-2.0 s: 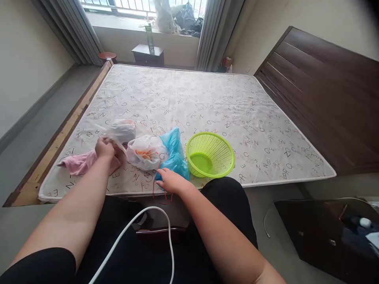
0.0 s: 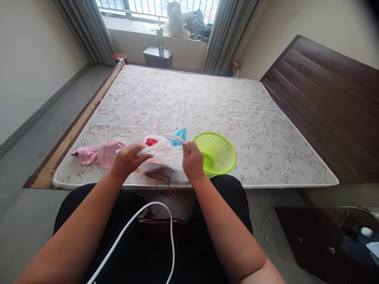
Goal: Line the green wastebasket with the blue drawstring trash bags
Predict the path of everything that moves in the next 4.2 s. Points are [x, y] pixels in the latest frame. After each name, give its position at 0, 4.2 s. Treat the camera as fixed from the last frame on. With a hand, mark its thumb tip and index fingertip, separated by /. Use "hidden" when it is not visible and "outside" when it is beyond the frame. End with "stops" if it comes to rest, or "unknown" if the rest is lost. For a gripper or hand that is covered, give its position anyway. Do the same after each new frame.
white shopping bag with orange print: [160, 163] [150, 172]
left hand: [152, 155]/[144, 153] [126, 130]/[123, 129]
right hand: [183, 146]/[180, 149] [170, 161]/[166, 164]

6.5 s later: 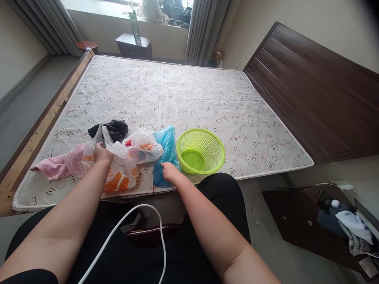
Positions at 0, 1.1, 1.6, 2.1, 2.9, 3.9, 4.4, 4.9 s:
blue drawstring trash bag: [166, 155] [172, 208] [193, 207] [185, 216] [185, 235] [222, 151] [224, 145] [223, 145]
left hand: [112, 144]/[106, 141] [169, 194]/[175, 177] [199, 204]/[196, 188] [198, 221]/[193, 186] [190, 215]/[182, 195] [174, 101]/[190, 99] unknown
right hand: [164, 172]/[159, 166] [174, 197]/[176, 174] [225, 186]/[204, 177] [185, 219]/[181, 178] [204, 209]/[213, 170] [316, 150]/[311, 151] [271, 154]/[258, 153] [244, 168]/[238, 164]

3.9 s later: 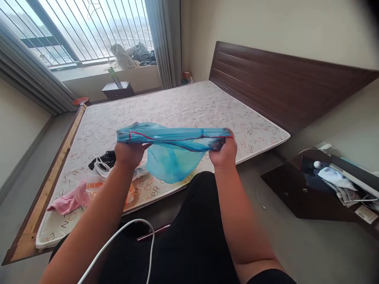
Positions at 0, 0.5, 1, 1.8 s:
blue drawstring trash bag: [173, 148] [186, 144] [189, 144] [179, 153]
right hand: [224, 129]/[225, 131] [216, 140]/[210, 142] [210, 157]/[207, 156] [212, 153]/[209, 152]

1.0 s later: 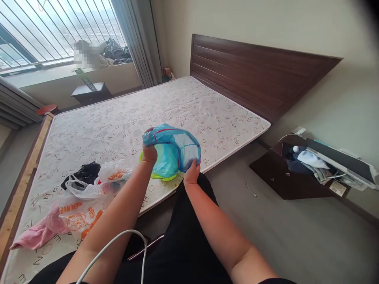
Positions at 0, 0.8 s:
blue drawstring trash bag: [173, 148] [164, 160]
left hand: [151, 135]/[153, 130] [133, 159]/[136, 156]

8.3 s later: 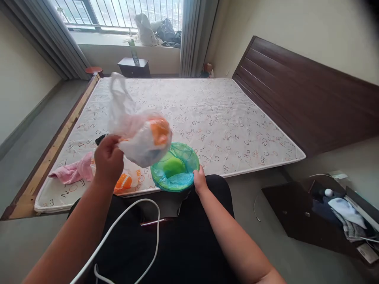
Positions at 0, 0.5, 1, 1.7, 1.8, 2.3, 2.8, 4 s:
blue drawstring trash bag: [176, 169] [172, 164] [181, 165] [176, 182] [173, 182] [176, 176] [191, 168] [184, 162]
green plastic wastebasket: [175, 169] [174, 166] [184, 165] [176, 185] [173, 185] [172, 180] [186, 159] [177, 160]
small white plastic bag with orange and red patches: [144, 136] [163, 157] [177, 173] stops
right hand: [194, 171]/[194, 163] [191, 172]/[191, 163] [201, 170]/[200, 160] [193, 177]/[192, 169] [192, 178]/[192, 168] [192, 176]/[191, 170] [198, 166]/[200, 164] [211, 153]/[207, 152]

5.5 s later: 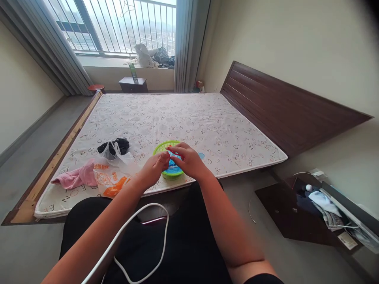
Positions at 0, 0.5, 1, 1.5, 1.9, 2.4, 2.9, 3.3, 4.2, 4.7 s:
blue drawstring trash bag: [174, 164] [177, 162] [167, 161] [173, 159] [174, 161] [176, 161] [174, 164] [175, 163] [172, 161] [163, 134]
white shopping bag with orange print: [114, 175] [114, 175] [114, 175] [114, 175] [114, 175] [114, 175] [114, 175] [114, 175] [114, 175] [106, 178]
left hand: [168, 151]/[164, 166] [171, 159]/[173, 161] [184, 174]/[180, 177] [177, 168]/[177, 173] [171, 161]/[168, 162] [171, 168]/[168, 169] [163, 167]/[167, 165] [168, 170]/[171, 168] [148, 176]/[150, 177] [132, 178]/[129, 173]
right hand: [172, 156]/[165, 148] [183, 153]/[182, 152] [173, 154]/[169, 153] [179, 162]/[174, 159] [177, 162]/[178, 159] [174, 165]/[170, 160] [166, 162]/[163, 163] [171, 159]/[173, 162] [177, 171]/[177, 160] [159, 94]/[161, 90]

